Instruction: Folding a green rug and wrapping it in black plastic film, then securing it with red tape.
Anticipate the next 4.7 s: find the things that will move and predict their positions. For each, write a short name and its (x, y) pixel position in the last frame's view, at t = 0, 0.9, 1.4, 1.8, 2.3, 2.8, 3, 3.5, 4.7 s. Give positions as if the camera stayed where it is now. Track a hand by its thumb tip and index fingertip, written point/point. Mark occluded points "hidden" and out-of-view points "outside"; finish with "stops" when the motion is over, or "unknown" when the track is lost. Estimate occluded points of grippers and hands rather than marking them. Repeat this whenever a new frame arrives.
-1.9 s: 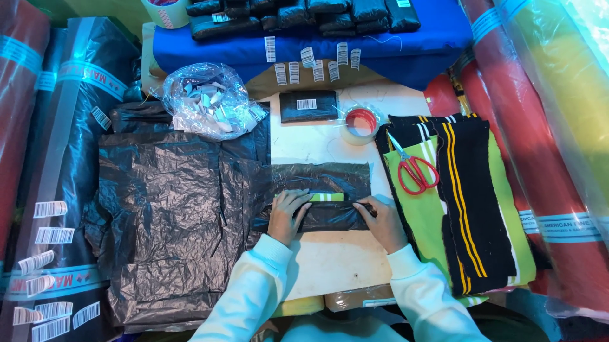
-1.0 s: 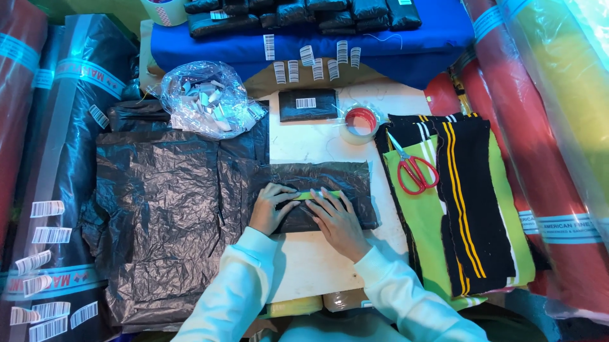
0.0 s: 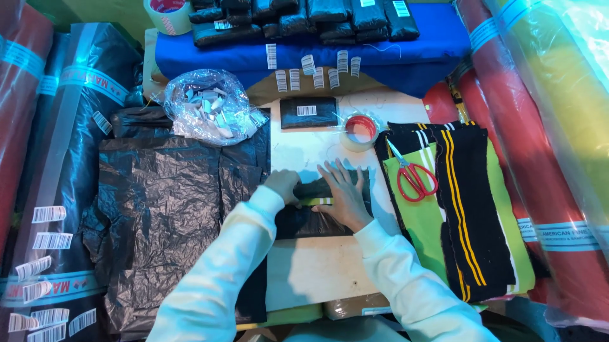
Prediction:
black plastic wrapping film: (319, 205) (319, 212) (320, 215) (319, 215) (317, 213) (313, 215) (314, 217) (325, 219) (323, 222)
left hand: (301, 201)/(297, 188) (296, 206)/(299, 203) (296, 204)/(297, 202) (293, 204)/(295, 203) (292, 206)/(294, 205) (266, 219)/(265, 219) (269, 233)/(264, 231) (320, 264)/(319, 251) (313, 236)/(322, 214)
right hand: (313, 206)/(316, 168) (338, 208)/(335, 207) (346, 204)/(342, 200) (347, 211)/(346, 209) (321, 225)/(314, 217) (322, 227)/(317, 228) (321, 227)/(318, 231) (335, 209)/(333, 208) (310, 236)/(311, 195)

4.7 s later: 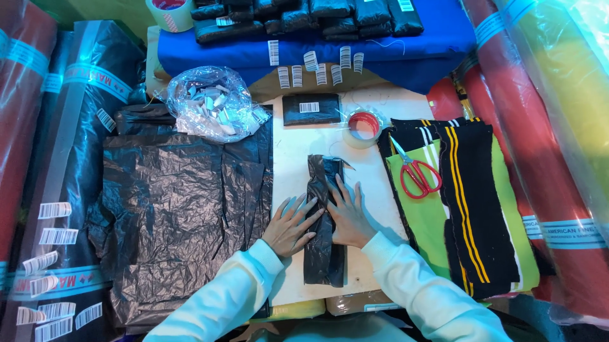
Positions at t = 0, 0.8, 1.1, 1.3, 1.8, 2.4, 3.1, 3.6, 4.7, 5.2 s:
left hand: (316, 233)/(325, 211) (316, 233)/(325, 213) (317, 233)/(324, 213) (317, 235)/(322, 214) (319, 246)/(322, 215) (320, 248)/(325, 203) (322, 251)/(326, 192) (328, 249)/(327, 191) stops
right hand: (312, 233)/(314, 192) (314, 234)/(315, 188) (327, 225)/(317, 187) (319, 236)/(324, 183) (330, 202)/(327, 186) (331, 200)/(333, 181) (333, 199)/(339, 187) (343, 139)/(351, 136) (345, 151)/(349, 148) (362, 135)/(367, 138)

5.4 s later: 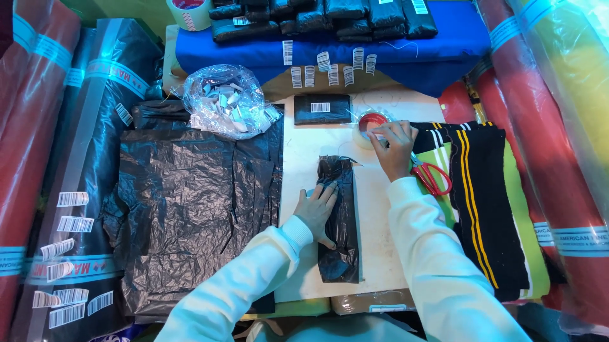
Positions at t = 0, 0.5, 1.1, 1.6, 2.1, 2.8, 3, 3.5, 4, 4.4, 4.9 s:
right hand: (368, 132)/(373, 131) (377, 128)/(382, 133) (367, 145)/(372, 146) (367, 138)/(372, 140) (367, 135)/(377, 139) (364, 141)/(370, 141) (375, 127)/(381, 131) (366, 138)/(371, 141) (363, 142)/(370, 141) (361, 146)/(370, 141) (398, 155)/(405, 151)

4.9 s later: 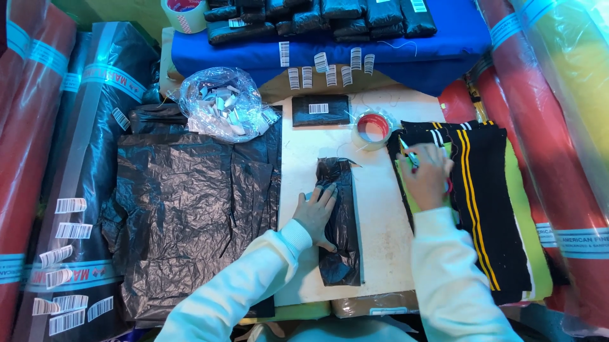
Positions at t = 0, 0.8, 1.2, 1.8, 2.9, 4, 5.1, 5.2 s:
red-handled scissors: (417, 165) (403, 194) (388, 179) (385, 176) (378, 216) (434, 190) stops
left hand: (336, 251)/(334, 197) (335, 250)/(334, 195) (335, 250)/(346, 191) (336, 249)/(343, 189) (335, 251)/(341, 193) (335, 251)/(351, 195) (337, 250)/(340, 183) (337, 249)/(339, 183)
right hand: (398, 156)/(405, 152) (395, 194)/(396, 197) (381, 175)/(386, 183) (378, 175)/(381, 181) (372, 218)/(376, 218) (384, 198)/(382, 205) (349, 186)/(349, 191) (348, 186)/(348, 191)

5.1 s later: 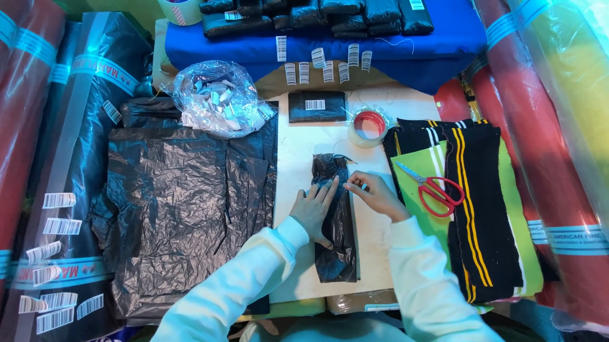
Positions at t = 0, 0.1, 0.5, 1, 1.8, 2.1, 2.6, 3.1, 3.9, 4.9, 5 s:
right hand: (345, 183)/(346, 188) (345, 183)/(345, 188) (342, 182)/(345, 189) (341, 185)/(347, 190) (352, 180)/(346, 187) (337, 181)/(339, 187) (342, 182)/(343, 190) (342, 184)/(342, 193) (360, 139)/(365, 145) (343, 235)/(344, 239) (344, 235)/(344, 240)

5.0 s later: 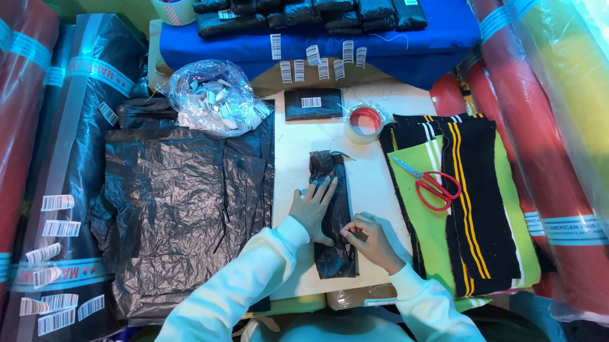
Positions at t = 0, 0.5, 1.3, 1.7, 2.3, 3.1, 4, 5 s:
right hand: (342, 231)/(343, 235) (346, 234)/(350, 222) (342, 236)/(345, 240) (341, 236)/(345, 238) (344, 234)/(347, 240) (344, 232)/(346, 231) (346, 226)/(347, 238) (350, 220)/(347, 233)

